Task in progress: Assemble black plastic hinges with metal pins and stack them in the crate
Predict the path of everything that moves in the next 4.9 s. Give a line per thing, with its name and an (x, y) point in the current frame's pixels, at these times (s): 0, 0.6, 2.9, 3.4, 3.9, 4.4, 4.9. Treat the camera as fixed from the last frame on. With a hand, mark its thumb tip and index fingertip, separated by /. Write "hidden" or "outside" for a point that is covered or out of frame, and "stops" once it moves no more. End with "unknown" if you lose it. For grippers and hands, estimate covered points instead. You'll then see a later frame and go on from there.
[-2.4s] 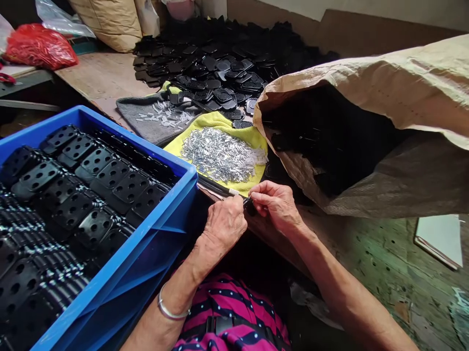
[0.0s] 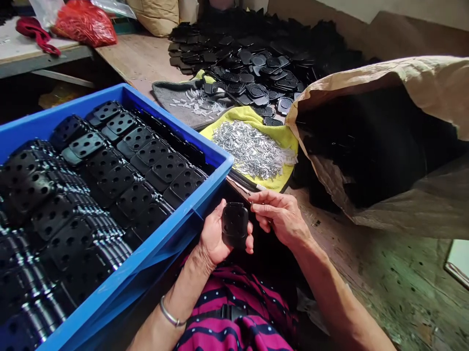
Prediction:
black plastic hinge: (235, 225) (234, 227) outside (15, 163) hidden hidden hidden
small metal pin: (248, 200) (245, 210) hidden hidden hidden hidden hidden
right hand: (253, 206)/(251, 201) (247, 212)/(250, 202) (12, 140)/(21, 133) (28, 153)/(39, 147) (162, 155)/(177, 166) (331, 186)/(324, 187) (335, 151)/(340, 142)

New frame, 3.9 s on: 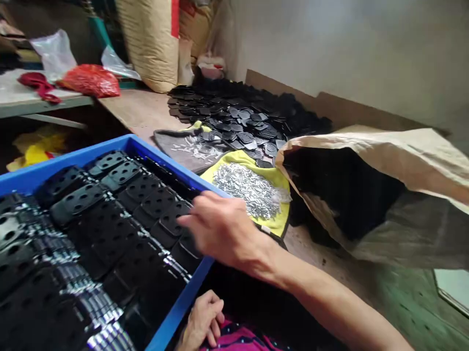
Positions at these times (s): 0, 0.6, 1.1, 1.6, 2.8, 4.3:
solid black hinge plate: hidden hidden hidden hidden (315, 214) (276, 271)
perforated black hinge plate: hidden hidden hidden hidden (352, 224) (275, 255)
left hand: (235, 291)/(240, 293) (306, 221)/(306, 214) (307, 215)/(307, 206) (311, 225)/(314, 213) (315, 208)/(313, 192) (267, 233)/(283, 238)
right hand: (183, 213)/(195, 221) (327, 222)/(322, 223) (321, 188)/(322, 181) unknown

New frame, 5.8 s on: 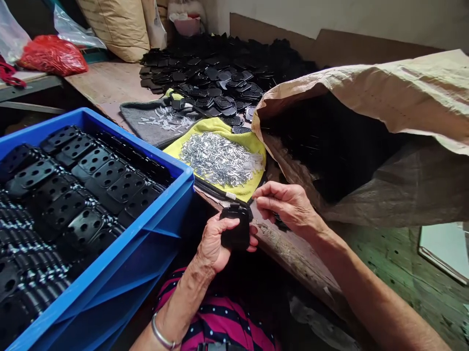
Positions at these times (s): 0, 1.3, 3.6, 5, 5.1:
solid black hinge plate: (235, 232) (238, 242) (233, 214) hidden hidden
perforated black hinge plate: (235, 225) (240, 237) hidden hidden hidden
small metal pin: (251, 201) (244, 215) hidden hidden hidden
left hand: (240, 221)/(244, 216) (243, 245)/(252, 236) (226, 223)/(232, 222) unknown
right hand: (256, 200)/(257, 200) (248, 219)/(247, 217) unknown

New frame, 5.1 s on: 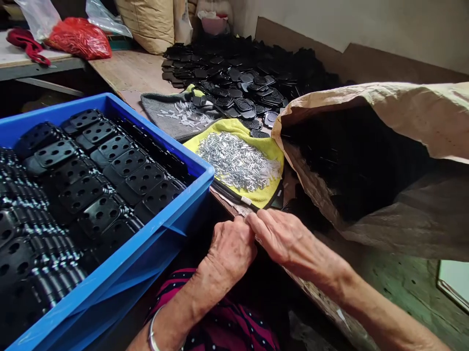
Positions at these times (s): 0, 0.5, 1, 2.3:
solid black hinge plate: hidden (239, 237) (216, 250) (201, 261)
perforated black hinge plate: hidden (240, 234) (218, 242) (201, 258)
small metal pin: hidden hidden (241, 214) (215, 238)
left hand: (245, 234)/(250, 233) (245, 222)/(250, 228) (208, 217)/(235, 232) (195, 230)/(210, 240)
right hand: (263, 230)/(252, 230) (262, 186)/(264, 189) (244, 213)/(248, 216) (218, 236)/(221, 237)

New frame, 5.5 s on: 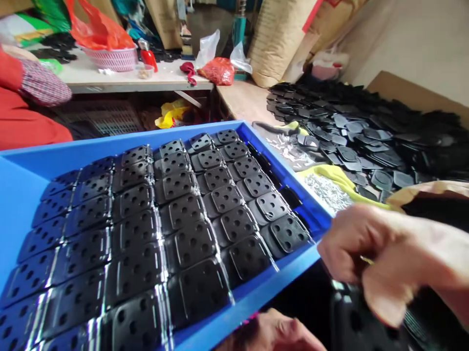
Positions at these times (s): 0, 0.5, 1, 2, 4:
solid black hinge plate: (363, 327) outside outside outside (209, 156)
perforated black hinge plate: (361, 324) outside outside (304, 347) (211, 154)
right hand: (361, 300)/(362, 287) (340, 285)/(350, 303) (271, 213)/(273, 218) (344, 327)/(339, 326) (224, 148)/(245, 153)

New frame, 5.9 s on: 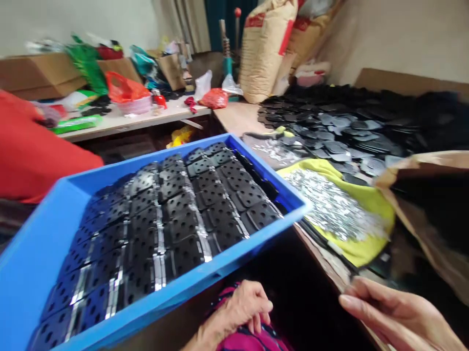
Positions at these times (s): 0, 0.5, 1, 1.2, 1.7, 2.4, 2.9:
solid black hinge plate: (411, 300) (411, 300) (410, 297) (444, 338) outside (324, 288) (307, 285)
left hand: (266, 304)/(265, 306) (339, 317)/(324, 321) (378, 318)/(370, 330) (376, 284)/(410, 329) outside (321, 266)/(340, 277) (301, 253)/(330, 266)
right hand: (344, 297)/(360, 321) (448, 318)/(450, 303) (420, 298)/(434, 287) (442, 325)/(457, 339) outside/(410, 328) outside (348, 292)/(343, 289)

